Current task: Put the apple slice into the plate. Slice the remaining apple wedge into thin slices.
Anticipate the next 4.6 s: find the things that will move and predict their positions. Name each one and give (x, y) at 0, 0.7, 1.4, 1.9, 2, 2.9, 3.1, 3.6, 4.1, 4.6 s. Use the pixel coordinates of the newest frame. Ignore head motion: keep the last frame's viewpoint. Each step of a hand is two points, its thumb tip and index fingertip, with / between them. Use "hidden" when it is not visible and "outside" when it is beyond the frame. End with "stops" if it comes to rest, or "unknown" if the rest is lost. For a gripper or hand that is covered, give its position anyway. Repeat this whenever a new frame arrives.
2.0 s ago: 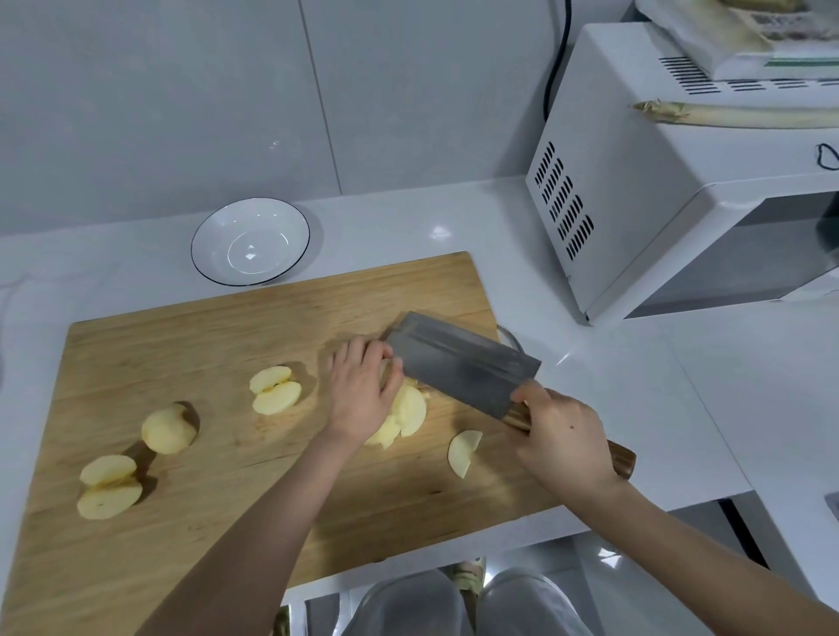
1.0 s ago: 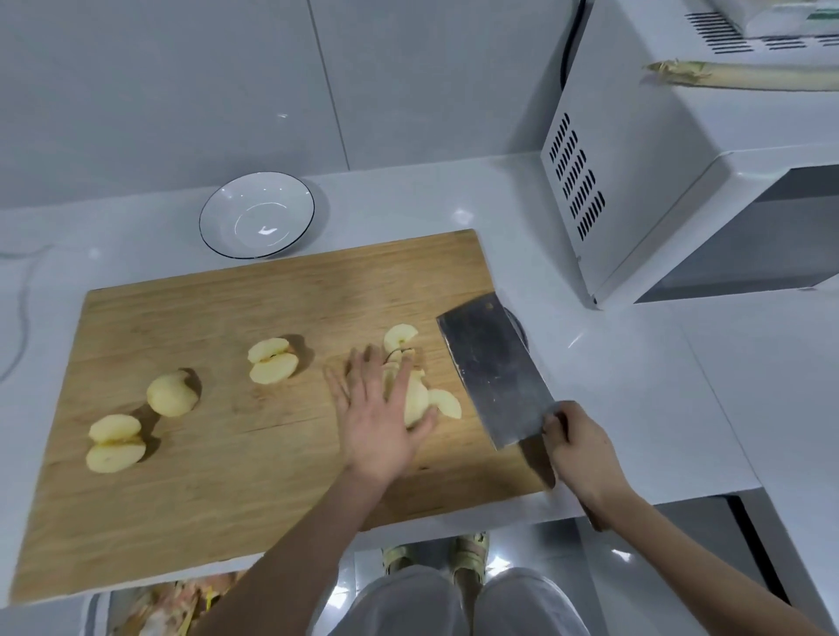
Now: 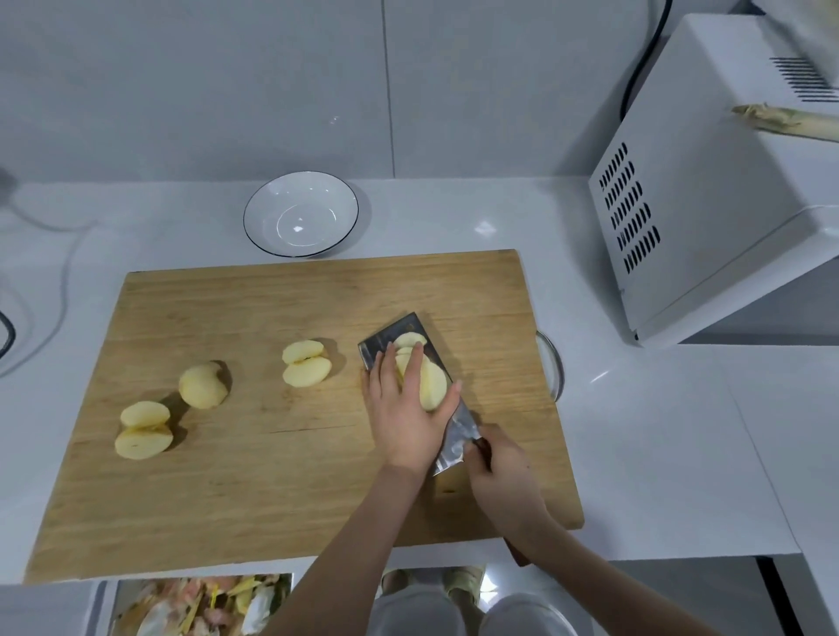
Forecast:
cleaver with wooden handle: (435, 404) (357, 250) (352, 218) (352, 213) (350, 215) (378, 213) (384, 229) (400, 321) (404, 333) (399, 333)
pile of thin apple slices: (419, 374) (342, 214) (329, 204) (319, 198) (311, 196) (304, 221) stops
peeled apple half: (305, 363) (305, 363) (305, 363) (305, 363) (305, 363) (305, 363) (305, 363) (312, 380) (334, 382) (330, 390)
left hand: (455, 378)/(416, 345) (368, 215)/(344, 199) (303, 186)/(301, 194) (332, 199)/(320, 181) (317, 198)/(303, 180) (293, 188)/(301, 188) (292, 214)/(297, 219) (324, 387)/(324, 366) (338, 394)/(344, 369) (224, 376)/(198, 359)
right hand: (468, 440)/(465, 447) (375, 256)/(372, 266) (376, 227)/(377, 231) (375, 223)/(377, 232) (375, 223)/(377, 231) (405, 225)/(405, 232) (413, 243)/(416, 256) (435, 346)/(436, 340) (409, 377)/(409, 353) (414, 375)/(409, 348)

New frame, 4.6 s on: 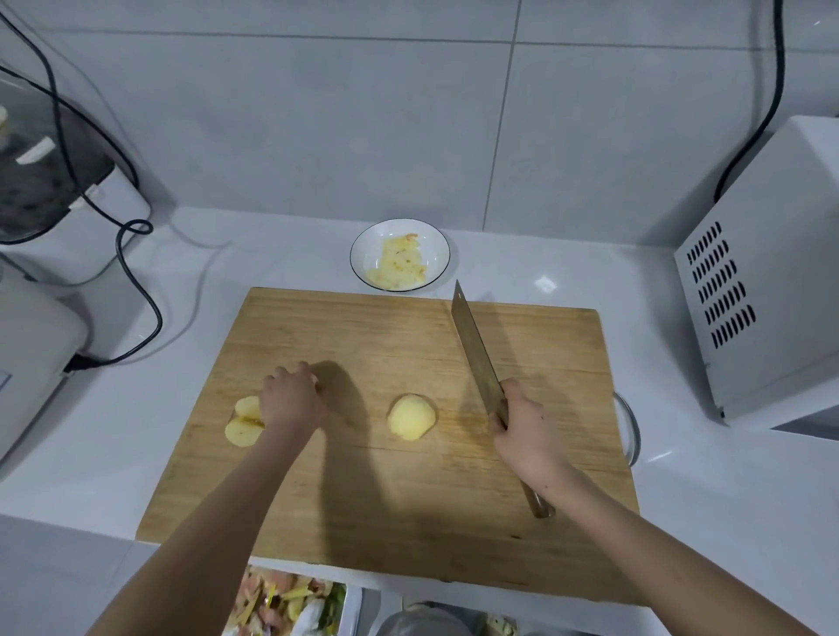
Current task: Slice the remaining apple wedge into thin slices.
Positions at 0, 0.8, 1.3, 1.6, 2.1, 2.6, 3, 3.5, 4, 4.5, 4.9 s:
cleaver with wooden handle: (484, 372) (557, 400) (531, 408) (528, 411) (519, 404) (520, 408) (520, 407) (516, 405) (513, 405) (520, 407) (510, 402)
peeled apple half: (299, 389) (508, 410) (515, 418) stops
left hand: (318, 387)/(298, 369) (504, 432)/(507, 392) (514, 425)/(506, 406) (517, 427)/(513, 425) (515, 427)/(511, 421) (521, 422)/(511, 422) (518, 426)/(508, 417) stops
right hand: (494, 414)/(491, 388) (574, 443)/(567, 429) (560, 448)/(563, 457) (558, 455)/(554, 458) (545, 450)/(542, 453) (550, 463)/(551, 471) (548, 457)/(547, 466) (542, 453)/(540, 459) (541, 457)/(539, 464) (546, 461)/(550, 472) (530, 449)/(530, 450)

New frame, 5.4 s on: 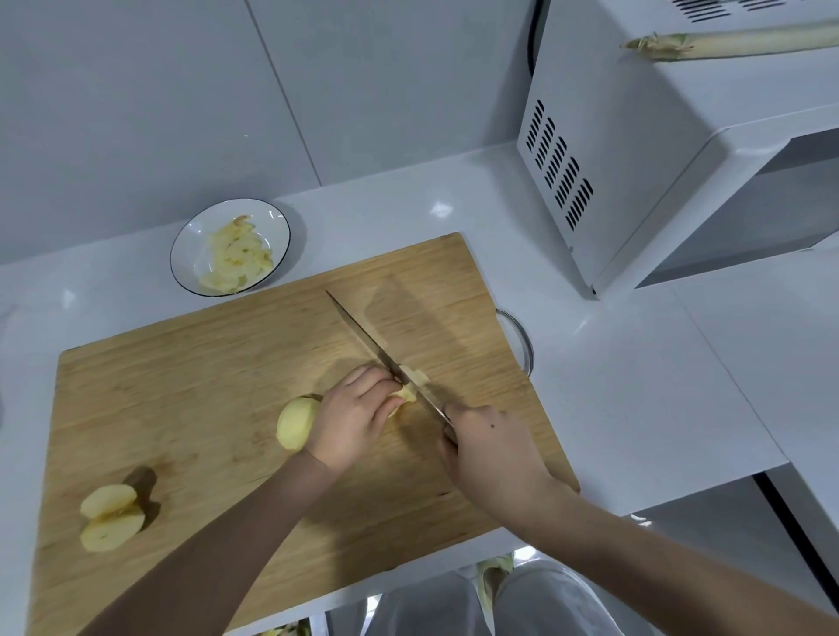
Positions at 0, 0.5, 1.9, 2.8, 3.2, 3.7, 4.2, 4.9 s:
left hand: (404, 388)/(396, 387) (402, 393)/(396, 386) (397, 397)/(396, 390) (395, 397)/(391, 390) (396, 397)/(392, 388) (395, 396)/(390, 387) (391, 393)/(386, 389) (385, 395)/(384, 389)
right hand: (437, 417)/(443, 421) (427, 411)/(433, 411) (435, 420)/(437, 423) (432, 425)/(436, 425) (422, 410)/(426, 409) (425, 413)/(428, 414) (421, 419)/(424, 419) (419, 416)/(424, 421)

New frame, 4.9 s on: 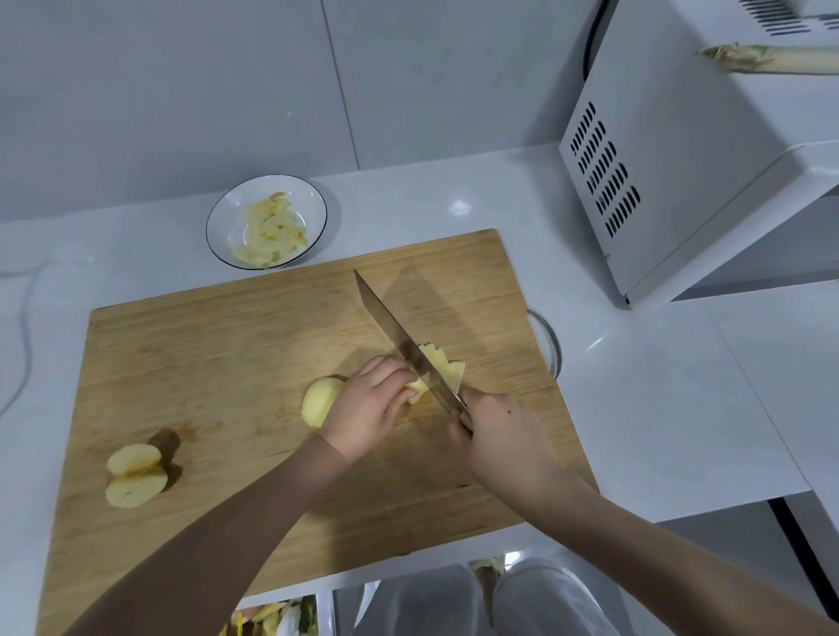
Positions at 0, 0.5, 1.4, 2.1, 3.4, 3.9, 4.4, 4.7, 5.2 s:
cleaver with wooden handle: (422, 365) (412, 358) (419, 362) (415, 359) (403, 359) (415, 370) (404, 363) (411, 365) (401, 363)
right hand: (452, 406)/(455, 412) (441, 401)/(449, 409) (450, 406)/(458, 419) (444, 403)/(456, 419) (435, 404)/(446, 414) (446, 410)/(452, 418) (435, 404)/(445, 414) (441, 409)/(453, 423) (431, 405)/(443, 415)

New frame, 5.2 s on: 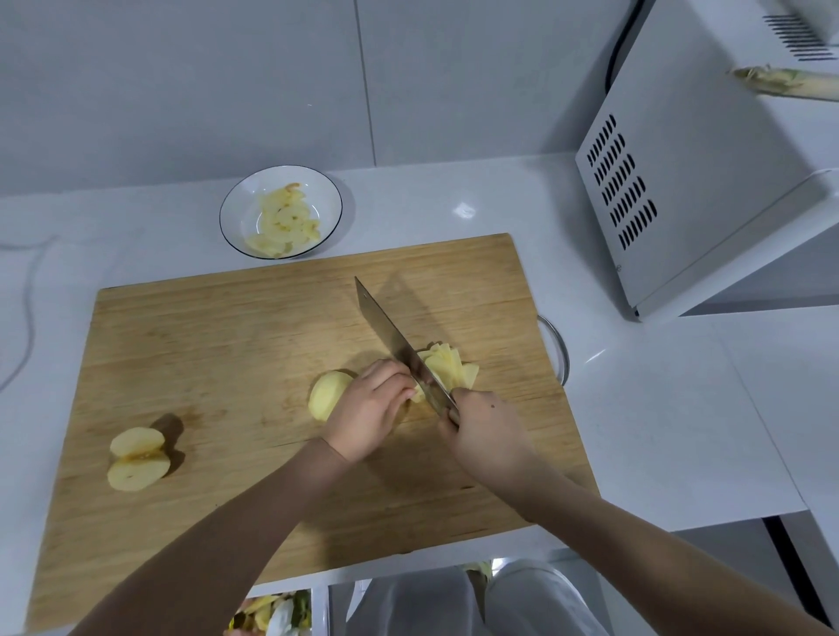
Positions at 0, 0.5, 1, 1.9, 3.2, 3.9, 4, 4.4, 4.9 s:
cleaver with wooden handle: (413, 361) (419, 365) (403, 354) (407, 362) (468, 362) (473, 373) (478, 372) (536, 383) (528, 358)
peeled apple half: (442, 370) (441, 372) (440, 369) (440, 371) (444, 401) (444, 401) (444, 401) (444, 401) (450, 386)
left hand: (412, 384)/(411, 384) (412, 382)/(411, 381) (411, 383)/(410, 383) (406, 385)/(405, 388) (379, 324)/(384, 323) (455, 360)/(465, 351) (448, 356)/(456, 351) (419, 360)/(425, 356) (415, 364)/(412, 346)
right hand: (441, 404)/(453, 415) (448, 409)/(460, 420) (430, 396)/(437, 407) (433, 404)/(448, 420) (556, 427)/(528, 387) (570, 429)/(546, 404) (579, 434)/(554, 403) (657, 439)/(621, 413) (549, 402)/(578, 408)

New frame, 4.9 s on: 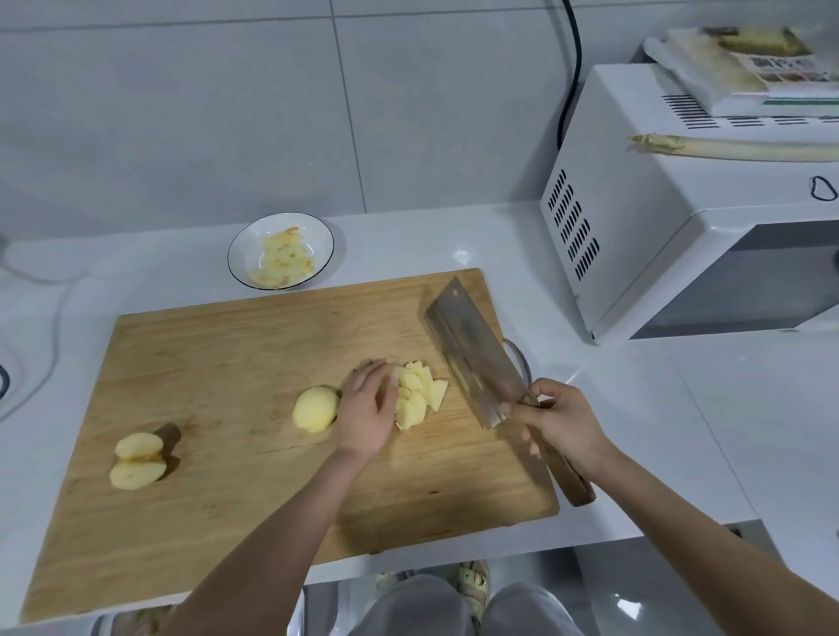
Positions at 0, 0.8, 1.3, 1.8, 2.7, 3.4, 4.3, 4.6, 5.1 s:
cleaver with wooden handle: (485, 370) (410, 384) (347, 297) (303, 252) (330, 251) (355, 244) (377, 340) (377, 368) (382, 372)
peeled apple half: (316, 409) (316, 409) (316, 409) (316, 409) (316, 409) (316, 409) (317, 409) (324, 405) (318, 383)
peeled apple half: (414, 393) (403, 375) (338, 273) (273, 218) (257, 243) (277, 256) stops
left hand: (391, 379)/(389, 365) (430, 375)/(406, 355) (366, 280)/(360, 271) (311, 231)/(310, 229) (324, 226)/(315, 214) (289, 264)/(282, 244) (320, 391)/(310, 385) (344, 422)/(310, 382) (304, 376)/(328, 381)
right hand: (503, 409)/(528, 414) (425, 428)/(423, 434) (358, 320)/(360, 327) (310, 265)/(315, 266) (338, 264)/(342, 266) (365, 256)/(372, 263) (397, 363)/(412, 373) (398, 393)/(409, 400) (398, 399)/(389, 390)

